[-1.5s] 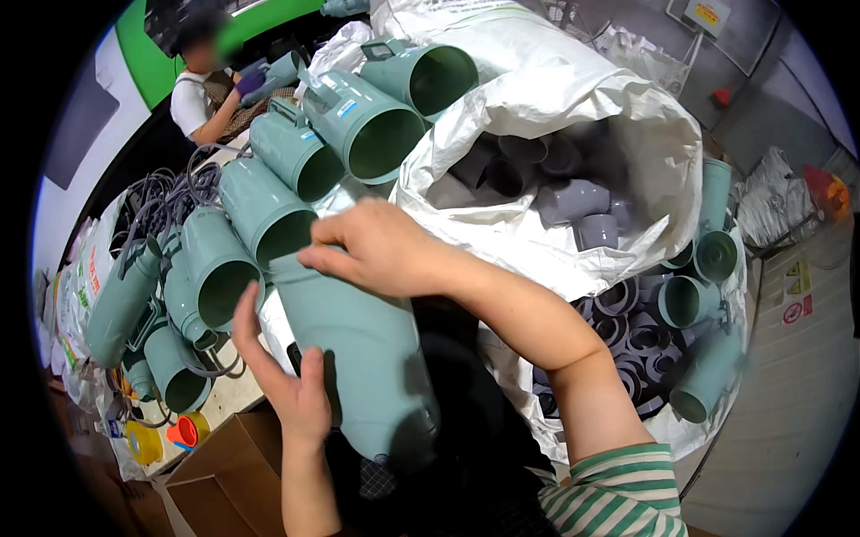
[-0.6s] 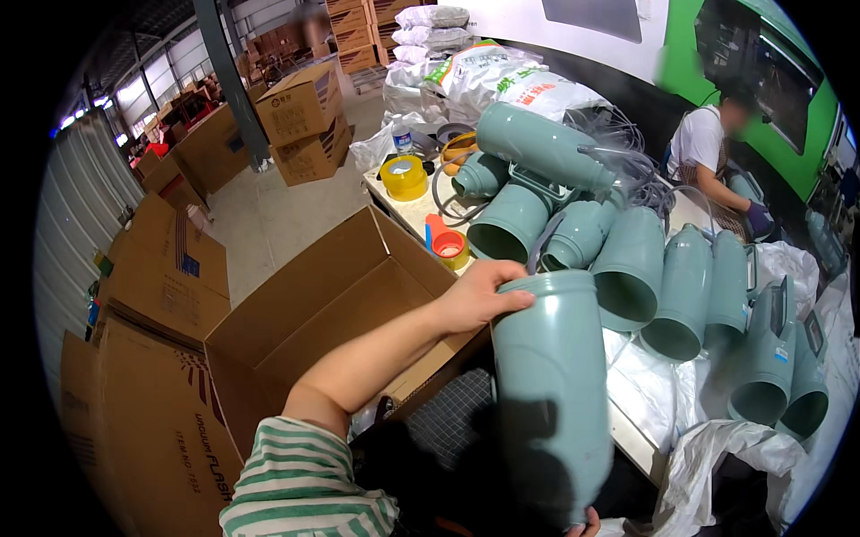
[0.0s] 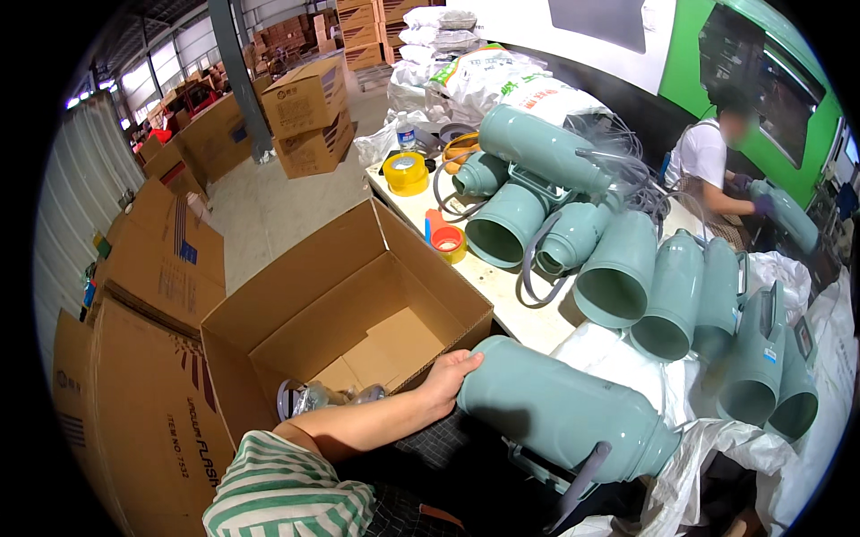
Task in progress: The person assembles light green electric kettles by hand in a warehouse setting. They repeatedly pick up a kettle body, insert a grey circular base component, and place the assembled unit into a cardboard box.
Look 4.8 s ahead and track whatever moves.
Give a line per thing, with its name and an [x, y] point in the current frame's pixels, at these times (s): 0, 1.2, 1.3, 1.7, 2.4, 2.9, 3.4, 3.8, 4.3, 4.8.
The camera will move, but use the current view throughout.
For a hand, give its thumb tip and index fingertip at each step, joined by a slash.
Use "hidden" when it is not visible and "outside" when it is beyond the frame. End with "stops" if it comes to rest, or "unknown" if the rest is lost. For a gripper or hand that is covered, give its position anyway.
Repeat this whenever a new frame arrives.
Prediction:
light green kettle body: [564, 413] [567, 430] [561, 444] [527, 408] [583, 443] [589, 477] [543, 477] [536, 478] [548, 489] [553, 498]
grey cup-shaped cap: hidden [652, 491] [650, 498] [529, 513] hidden hidden hidden hidden hidden hidden
grey circular base: hidden hidden hidden hidden outside outside [618, 440] [612, 437] outside outside
left hand: [479, 353]/[483, 363] [481, 350]/[491, 355] [479, 357]/[488, 365] [458, 271]/[486, 280] [624, 349]/[591, 354] [634, 437]/[663, 398] [566, 431]/[626, 361] [562, 463]/[613, 409] [536, 390]/[528, 402] [644, 389]/[636, 391]
right hand: [728, 513]/[736, 512] [617, 517]/[667, 512] [642, 530]/[679, 508] [540, 512]/[556, 498] outside outside [614, 515]/[671, 453] [559, 473]/[638, 464] outside outside

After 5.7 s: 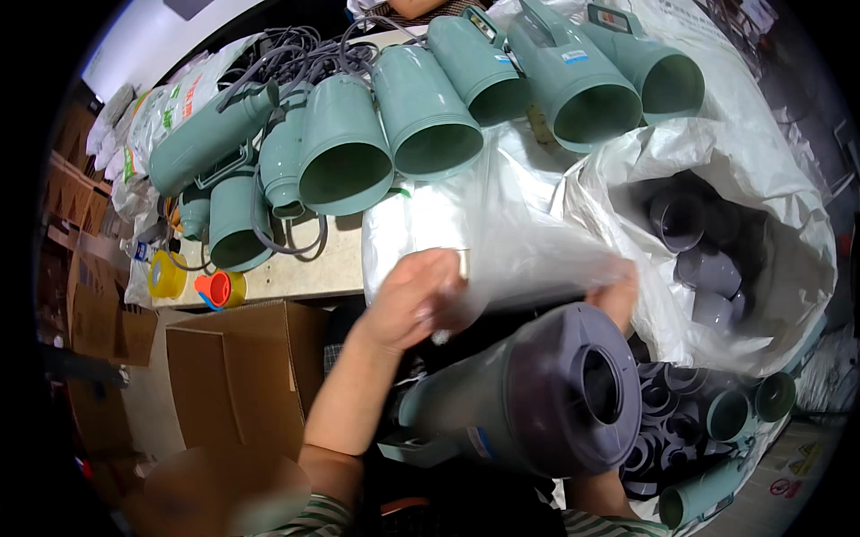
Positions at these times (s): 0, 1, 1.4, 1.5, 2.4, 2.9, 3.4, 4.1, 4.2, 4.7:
light green kettle body: [464, 403] [202, 417] [311, 362] [332, 407] hidden hidden hidden hidden hidden hidden
light green kettle body: [574, 83] [574, 83] [574, 83] [574, 83] [484, 313] [517, 362] [468, 296] [433, 300] [426, 290] [376, 337]
grey cup-shaped cap: hidden hidden hidden hidden hidden [677, 198] [671, 281] [619, 327] [602, 339] hidden
clear plastic bag: [531, 255] [207, 416] [311, 359] [333, 401] hidden hidden hidden hidden hidden hidden
left hand: [443, 272]/[432, 292] [343, 434]/[340, 426] [309, 368]/[321, 378] [343, 374]/[346, 383] [482, 294]/[452, 167] [435, 325]/[436, 296] [329, 321]/[341, 316] [256, 382]/[277, 370] [223, 358]/[254, 344] [206, 245]/[234, 274]
right hand: [595, 260]/[590, 263] [316, 405]/[299, 378] [562, 166]/[597, 135] [570, 139]/[603, 107] [497, 193]/[513, 179] [615, 212]/[632, 178] [687, 289]/[678, 261] [651, 314]/[601, 294] [641, 325]/[594, 294] [593, 395]/[614, 387]

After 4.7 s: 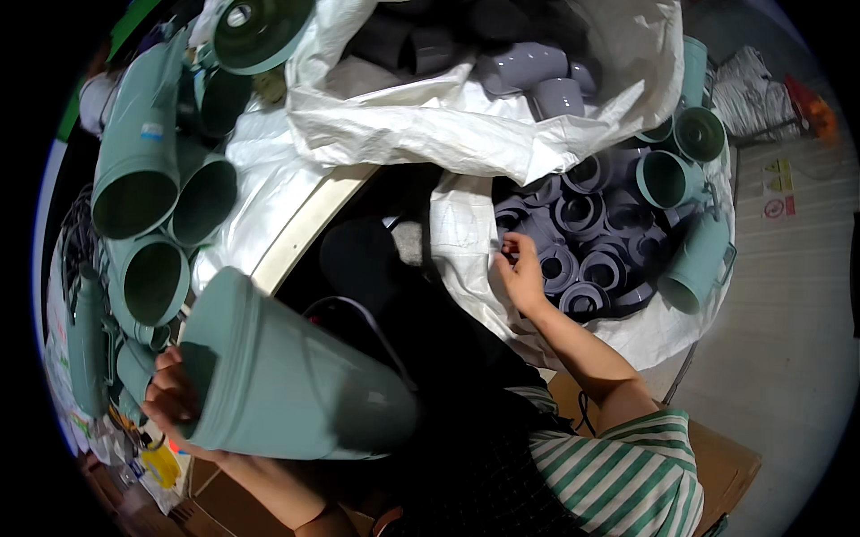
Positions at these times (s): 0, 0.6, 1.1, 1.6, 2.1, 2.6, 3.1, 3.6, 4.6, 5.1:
light green kettle body: [289, 376] [307, 347] [342, 318] [295, 358] [293, 341] [302, 338] [328, 371] [340, 393] [339, 376] [342, 386]
grey circular base: hidden hidden [557, 240] [216, 153] [222, 227] [235, 246] [187, 338] [205, 356] [221, 314] [229, 312]
left hand: [146, 424]/[170, 424] [194, 326]/[209, 358] [229, 331]/[208, 261] [157, 412]/[147, 308] [170, 379]/[179, 298] [172, 372]/[181, 297] [185, 434]/[159, 303] [188, 432]/[168, 347] [255, 347]/[194, 317] [209, 320]/[209, 312]
right hand: [495, 268]/[507, 248] [493, 256]/[502, 250] [547, 212]/[557, 212] [270, 169]/[279, 119] [252, 244]/[234, 191] [255, 243]/[241, 203] [231, 374]/[206, 219] [237, 361]/[240, 243] [260, 356]/[232, 280] [264, 346]/[221, 301]

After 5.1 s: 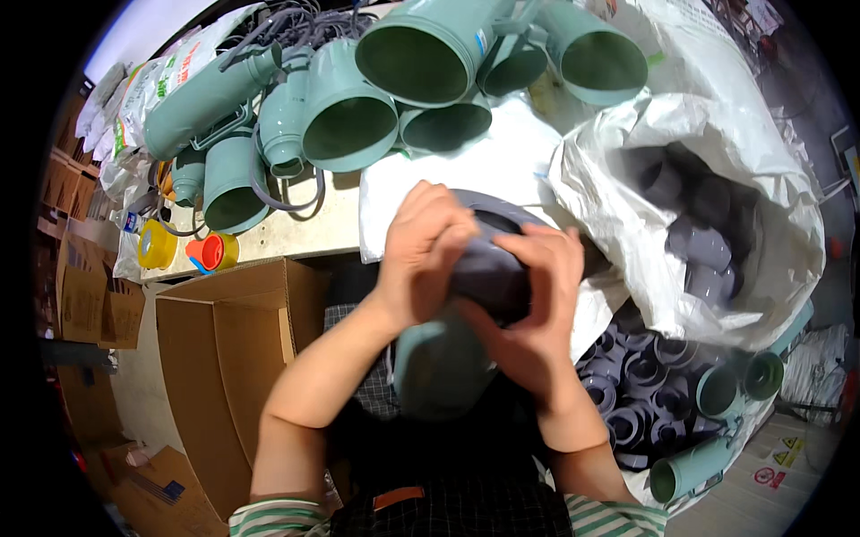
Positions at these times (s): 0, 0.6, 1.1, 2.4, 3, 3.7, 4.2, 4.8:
light green kettle body: [441, 362] [495, 360] [474, 360] [200, 394] [318, 320] hidden hidden hidden
light green kettle body: [427, 47] [427, 47] [427, 47] [427, 47] [452, 42] [550, 361] [394, 286] [414, 287]
grey cup-shaped cap: hidden hidden hidden hidden hidden hidden [661, 174] [560, 250]
grey circular base: [490, 255] [591, 352] [574, 357] hidden hidden hidden hidden hidden
clear plastic bag: hidden hidden [504, 205] [210, 390] [318, 317] hidden hidden hidden
left hand: [471, 244]/[463, 233] [469, 228]/[464, 223] [496, 232]/[504, 228] [344, 404]/[339, 401] [310, 313]/[315, 321] [538, 337]/[545, 274] [289, 279]/[297, 264] [278, 301]/[296, 286]
right hand: [476, 300]/[505, 246] [646, 332]/[641, 327] [515, 251]/[524, 234] [326, 385]/[320, 380] [472, 99]/[512, 66] [546, 236]/[528, 218] [653, 188]/[684, 197] [603, 267]/[602, 233]

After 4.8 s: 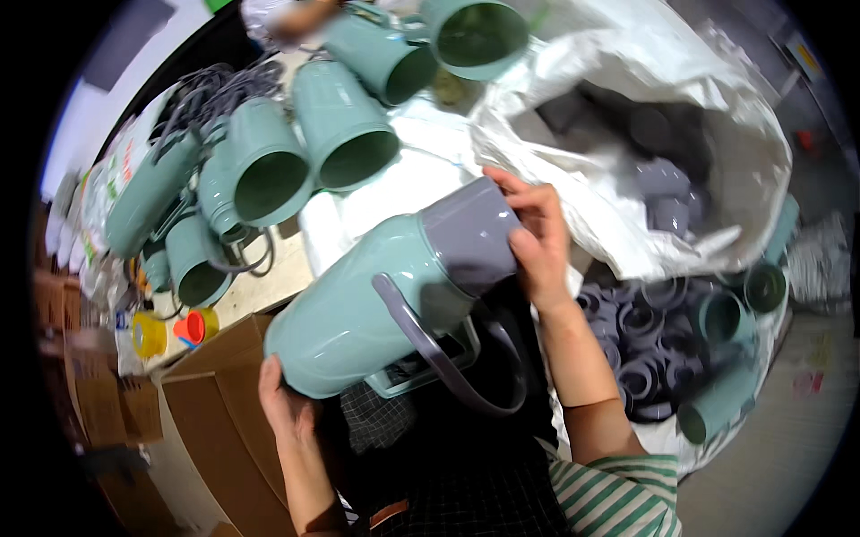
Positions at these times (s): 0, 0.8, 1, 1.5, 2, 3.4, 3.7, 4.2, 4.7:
light green kettle body: [365, 309] [360, 323] [368, 309] [400, 322] [390, 314] [394, 388] [392, 388] [404, 367] [417, 373]
grey circular base: hidden hidden hidden hidden [542, 335] [366, 275] [370, 275] [403, 256] [450, 290]
left hand: [259, 355]/[273, 337] [314, 232]/[301, 247] [323, 216]/[350, 187] [342, 254]/[382, 191] [326, 240]/[378, 195] [300, 342]/[297, 226] [376, 365]/[316, 268] [383, 257]/[360, 235] [327, 234]/[357, 231]
right hand: [518, 238]/[514, 204] [581, 299]/[588, 291] [595, 311]/[612, 308] [531, 219]/[541, 205] [551, 311]/[564, 304] [450, 337]/[455, 213] [404, 370]/[435, 261] [400, 314]/[423, 243] [546, 301]/[538, 282]

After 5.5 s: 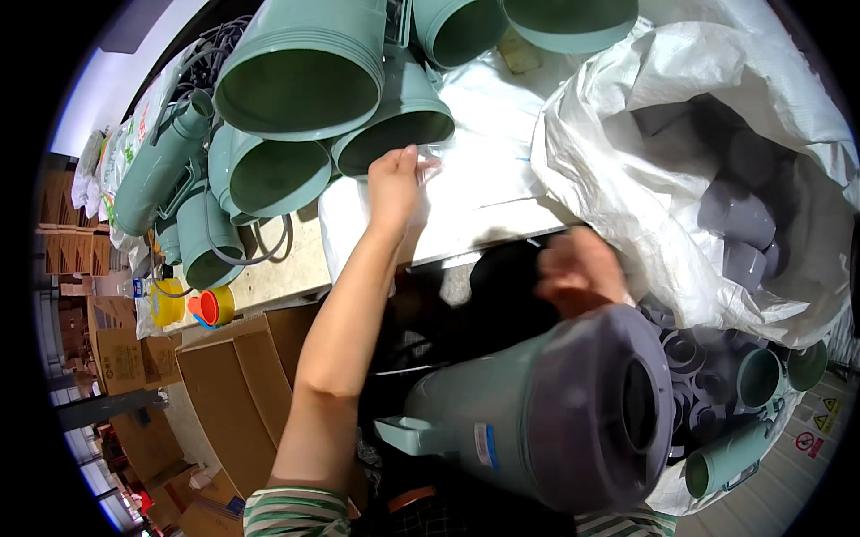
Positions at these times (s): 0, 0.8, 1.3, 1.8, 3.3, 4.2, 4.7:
light green kettle body: [394, 124] [394, 124] [394, 124] [330, 154] [290, 123] [293, 119] [289, 124]
clear plastic bag: [430, 195] [528, 246] [590, 283] [543, 226] [536, 113] [521, 178] [456, 287]
left hand: [421, 155]/[433, 172] [411, 245]/[404, 227] [402, 328]/[358, 284] [397, 201]/[379, 207] [307, 159]/[298, 160] [321, 159]/[300, 152] [335, 165]/[313, 159]
right hand: [585, 263]/[570, 255] [674, 320]/[714, 296] [680, 407]/[683, 380] [655, 321]/[637, 329] [590, 83]/[563, 74] [580, 167]/[555, 140] [433, 262]/[393, 253]

